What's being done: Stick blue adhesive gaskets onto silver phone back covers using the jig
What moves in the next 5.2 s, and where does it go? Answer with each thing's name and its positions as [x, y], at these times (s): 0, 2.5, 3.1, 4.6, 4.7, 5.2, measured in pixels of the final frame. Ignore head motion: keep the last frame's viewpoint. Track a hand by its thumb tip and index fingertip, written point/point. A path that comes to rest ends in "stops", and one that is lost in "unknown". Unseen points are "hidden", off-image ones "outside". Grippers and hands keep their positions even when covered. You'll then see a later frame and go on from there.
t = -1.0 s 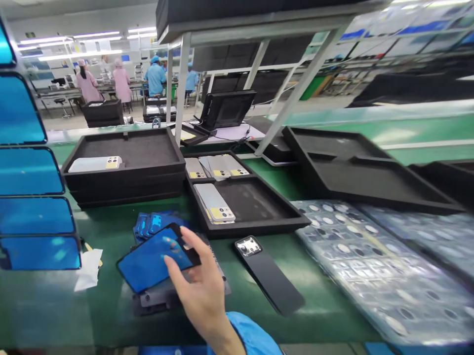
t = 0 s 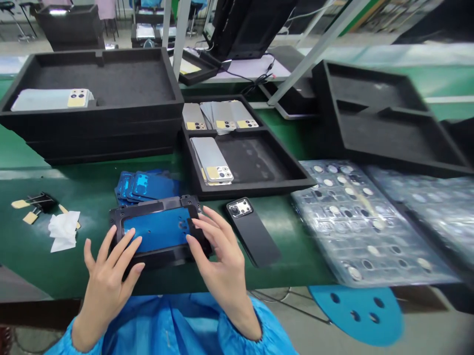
silver phone back cover: [211, 160] [175, 223] [149, 225] [151, 230] stops
left hand: [135, 258]/[141, 239] [122, 224]/[119, 214] [131, 233]/[123, 215] [133, 236]/[126, 217] [133, 235]/[123, 216] [131, 235]/[119, 213]
right hand: [193, 236]/[190, 224] [194, 253]/[191, 226] [185, 240]/[176, 224] [185, 246]/[179, 228] stops

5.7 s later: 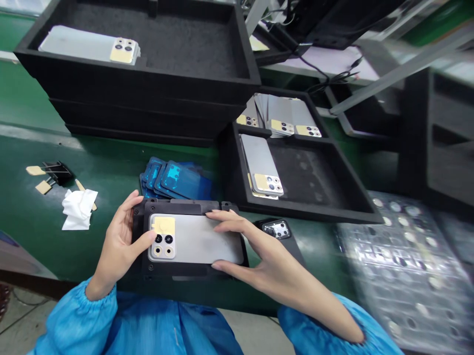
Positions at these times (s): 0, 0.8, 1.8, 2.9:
silver phone back cover: [196, 240] [196, 239] [197, 238] [184, 232]
left hand: [156, 230]/[141, 201] [157, 233]/[148, 205] [156, 232]/[144, 219] [149, 224]/[131, 221]
right hand: [216, 256]/[213, 236] [214, 256]/[213, 235] [216, 281]/[204, 230] [162, 248]/[172, 216]

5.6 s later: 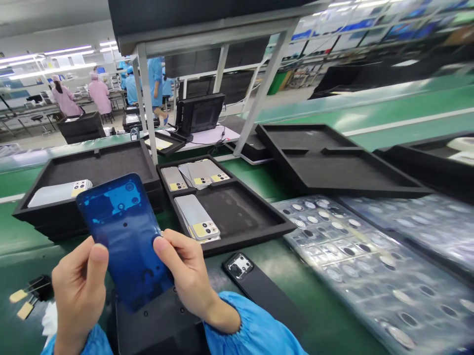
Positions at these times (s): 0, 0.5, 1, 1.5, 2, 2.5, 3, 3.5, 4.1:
blue adhesive gasket: [127, 242] [145, 267] [89, 249] [96, 242] [126, 256] [113, 265] [96, 277] [94, 257] [92, 252]
silver phone back cover: [127, 242] [145, 267] [89, 249] [96, 242] [126, 256] [164, 263] [96, 277] [94, 257] [92, 252]
right hand: [152, 239]/[174, 267] [165, 250]/[193, 274] [130, 284]/[176, 291] [127, 283]/[166, 297] [159, 248]/[159, 233] [168, 252]/[179, 257] [157, 244]/[156, 262] [142, 280]/[149, 299] [138, 286]/[137, 307]

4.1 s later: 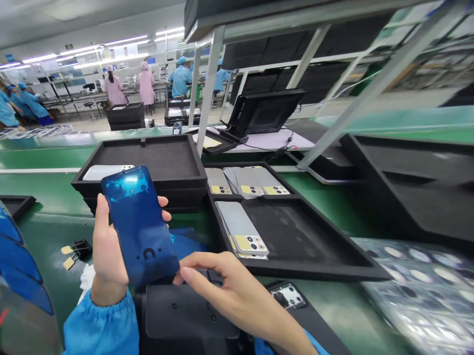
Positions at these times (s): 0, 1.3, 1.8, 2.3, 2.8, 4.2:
blue adhesive gasket: [141, 227] [147, 225] [182, 220] [178, 243] [168, 264] [168, 264]
silver phone back cover: [141, 227] [147, 225] [179, 218] [178, 243] [168, 264] [168, 264]
blue adhesive gasket: [28, 289] [28, 289] [28, 289] [28, 289] [28, 289] [46, 340]
clear backing strip of blue gaskets: [19, 266] [19, 266] [19, 266] [19, 266] [19, 266] [2, 194]
left hand: [103, 197]/[160, 202] [114, 192]/[165, 200] [175, 234]/[163, 185] outside/[64, 313] outside/[2, 297] outside
right hand: [182, 272]/[177, 291] [174, 251]/[181, 267] [175, 260]/[198, 235] [189, 254]/[190, 244] [180, 255]/[181, 254] outside

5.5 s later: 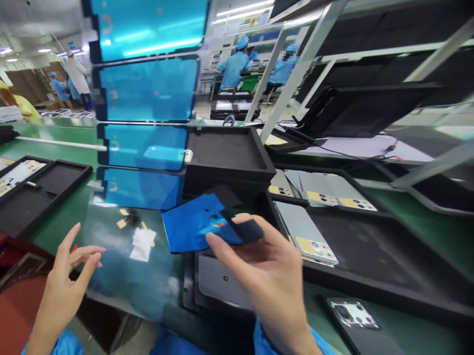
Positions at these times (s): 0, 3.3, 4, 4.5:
blue adhesive gasket: [204, 223] [252, 270] hidden hidden
silver phone back cover: [305, 233] [237, 307] [241, 285] [243, 288]
left hand: [95, 253]/[77, 224] [243, 290]/[211, 265] [204, 249]/[189, 232] [210, 257]/[191, 232]
right hand: [210, 234]/[220, 228] [283, 339]/[287, 310] [284, 308]/[270, 267] [285, 309]/[270, 272]

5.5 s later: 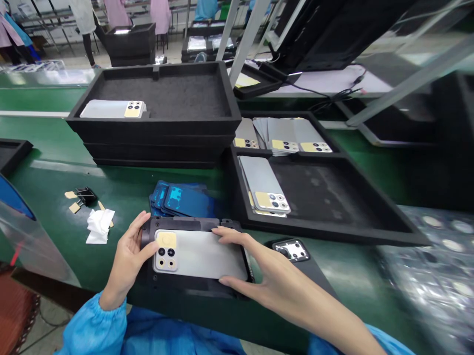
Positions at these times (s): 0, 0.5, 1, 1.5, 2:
left hand: [159, 241]/[148, 215] [159, 243]/[149, 216] [160, 243]/[153, 221] [161, 246]/[154, 224] [161, 247]/[154, 229]
right hand: [226, 271]/[217, 244] [226, 271]/[217, 245] [225, 270]/[216, 247] [225, 271]/[216, 247] [217, 272]/[203, 249]

